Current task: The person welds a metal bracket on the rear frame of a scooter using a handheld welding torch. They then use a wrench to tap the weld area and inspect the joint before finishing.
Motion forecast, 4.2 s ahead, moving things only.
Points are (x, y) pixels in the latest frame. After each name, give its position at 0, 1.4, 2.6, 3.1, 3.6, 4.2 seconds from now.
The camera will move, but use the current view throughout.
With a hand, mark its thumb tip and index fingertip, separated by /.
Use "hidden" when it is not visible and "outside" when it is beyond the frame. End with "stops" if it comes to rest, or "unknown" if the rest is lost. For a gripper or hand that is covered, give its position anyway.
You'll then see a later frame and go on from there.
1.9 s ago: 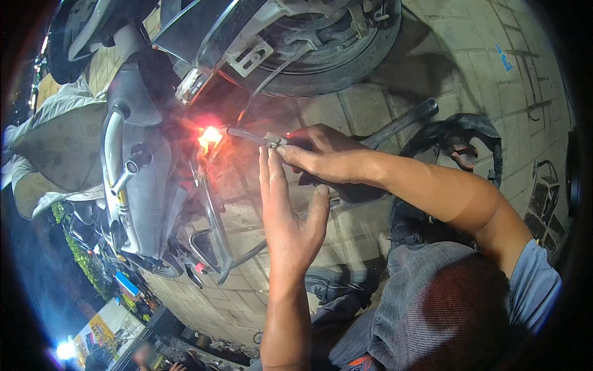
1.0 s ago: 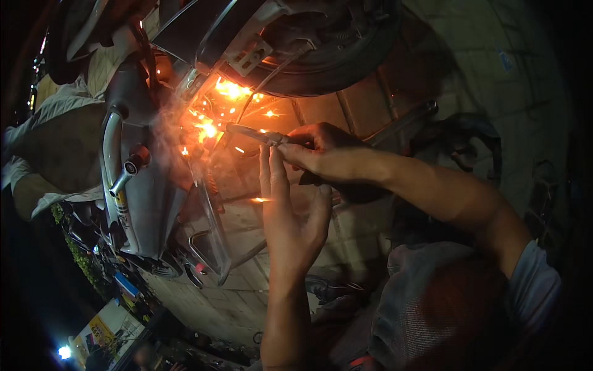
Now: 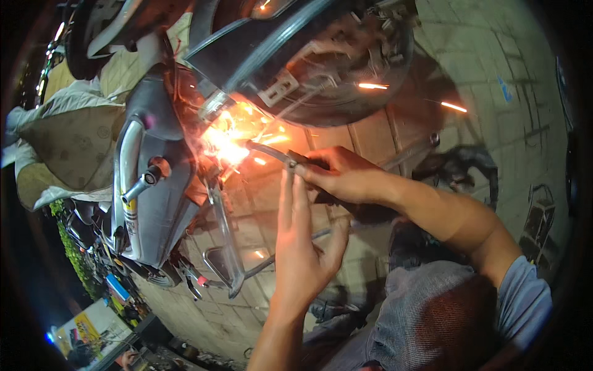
black welding torch: (313, 169) (301, 150) (268, 148) (272, 148) (275, 148) (279, 161)
left hand: (340, 221)/(301, 174) (297, 272)/(290, 247) (301, 213)/(243, 152) (290, 200)/(232, 148) (293, 199)/(226, 144) (300, 212)/(238, 146)
right hand: (296, 170)/(307, 182) (307, 177)/(307, 152) (243, 148)/(263, 137) (238, 142)/(257, 137) (237, 140)/(254, 140) (259, 147)/(279, 156)

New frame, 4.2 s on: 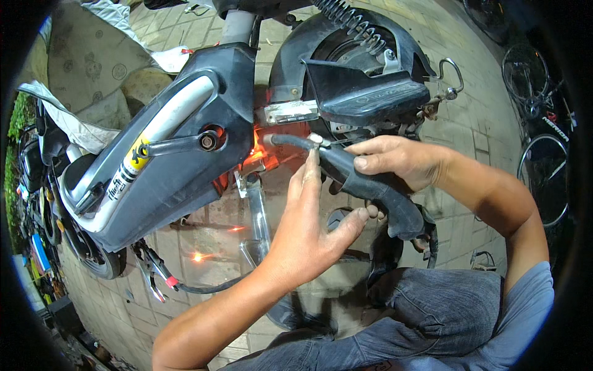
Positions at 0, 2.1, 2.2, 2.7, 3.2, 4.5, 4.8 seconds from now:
left hand: (359, 215)/(308, 152) (341, 199)/(296, 149) (338, 199)/(294, 151) (343, 203)/(300, 151) (338, 201)/(297, 151) (353, 200)/(308, 147) (350, 204)/(305, 152)
right hand: (352, 159)/(337, 173) (328, 146)/(334, 185) (326, 145)/(333, 184) (335, 149)/(330, 184) (328, 150)/(333, 187) (338, 151)/(327, 183) (337, 147)/(337, 167)

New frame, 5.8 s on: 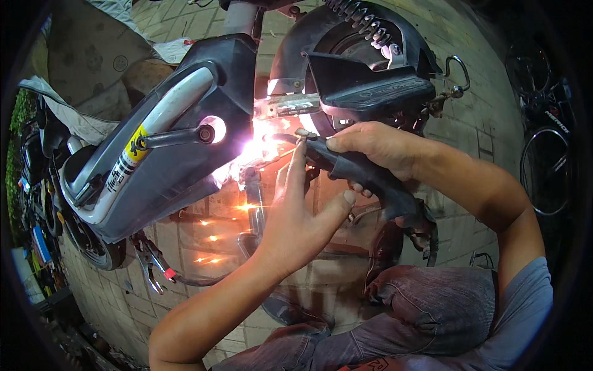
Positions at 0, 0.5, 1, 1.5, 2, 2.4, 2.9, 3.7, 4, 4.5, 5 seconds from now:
black welding torch: (348, 166) (350, 166) (347, 165) (352, 167) (350, 164) (356, 162) (349, 140) stops
left hand: (348, 197)/(301, 149) (348, 199)/(301, 147) (347, 198)/(301, 146) (352, 202)/(307, 145) (360, 202)/(318, 137) (352, 207)/(308, 140) (354, 184)/(292, 128) (351, 185)/(290, 129) (351, 185)/(291, 129) (351, 186)/(294, 127) (352, 188)/(295, 137)
right hand: (329, 145)/(332, 164) (331, 144)/(330, 164) (331, 145)/(326, 162) (337, 143)/(337, 166) (336, 141)/(331, 161) (347, 158)/(338, 156) (326, 123)/(313, 111) (323, 131)/(297, 114) (323, 130)/(302, 117) (324, 128)/(309, 121) (318, 127)/(298, 118)

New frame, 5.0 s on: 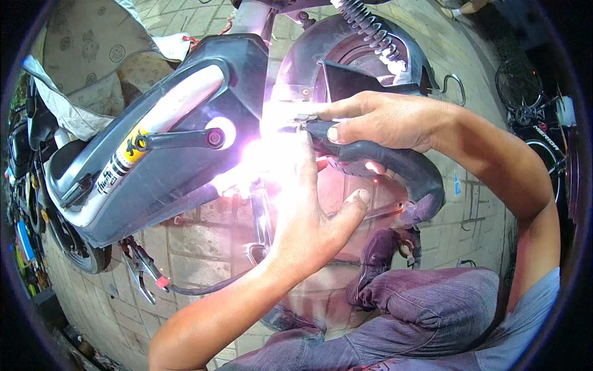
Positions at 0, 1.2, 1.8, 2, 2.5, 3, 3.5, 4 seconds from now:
left hand: (360, 199)/(301, 146) (360, 199)/(299, 138) (361, 199)/(297, 137) (367, 199)/(305, 138) (359, 199)/(299, 139) (361, 199)/(297, 137) (365, 205)/(309, 134) (362, 203)/(307, 140)
right hand: (331, 139)/(307, 127) (337, 137)/(313, 125) (335, 143)/(309, 132) (337, 142)/(312, 129) (336, 139)/(315, 126) (336, 143)/(311, 131) (343, 142)/(317, 131) (342, 143)/(323, 132)

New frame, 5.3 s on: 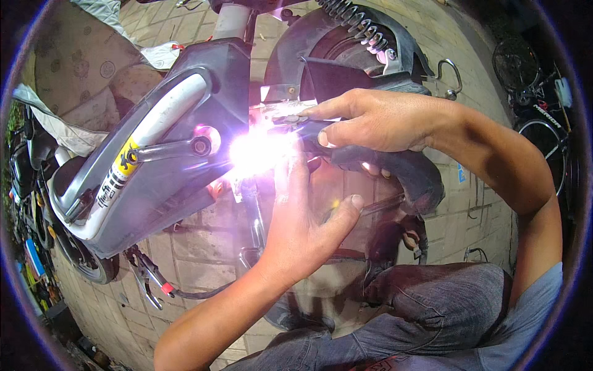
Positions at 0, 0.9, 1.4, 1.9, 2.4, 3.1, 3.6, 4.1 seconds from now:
left hand: (356, 202)/(299, 142) (355, 205)/(295, 136) (361, 201)/(323, 148) (353, 207)/(298, 153) (357, 205)/(297, 133) (356, 209)/(323, 164) (358, 205)/(294, 139) (352, 201)/(302, 140)
right hand: (334, 139)/(315, 123) (332, 141)/(314, 130) (330, 141)/(318, 134) (317, 140)/(282, 130) (335, 127)/(312, 117) (336, 138)/(311, 133) (335, 138)/(319, 130) (331, 139)/(318, 134)

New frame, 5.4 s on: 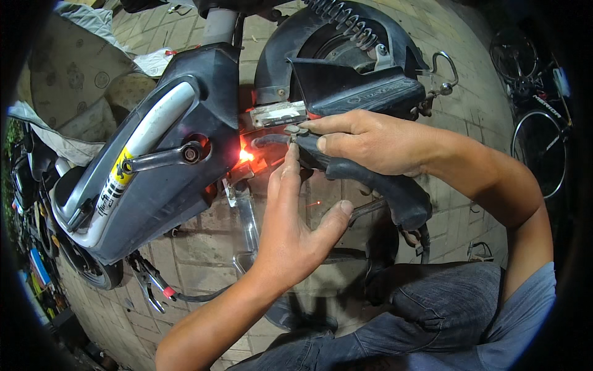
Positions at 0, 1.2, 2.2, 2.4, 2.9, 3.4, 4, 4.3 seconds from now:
black welding torch: (345, 168) (354, 170) (356, 172) (353, 172) (355, 176) (357, 172) (353, 172) (350, 174)
left hand: (345, 207)/(295, 146) (348, 217)/(303, 143) (358, 217)/(316, 151) (353, 216)/(311, 151) (347, 221)/(316, 155) (352, 218)/(312, 151) stops
right hand: (324, 146)/(305, 148) (333, 149)/(309, 136) (345, 151)/(342, 174) (340, 151)/(338, 174) (337, 152)/(329, 170) (339, 147)/(330, 168) (338, 151)/(335, 172) (334, 149)/(331, 169)

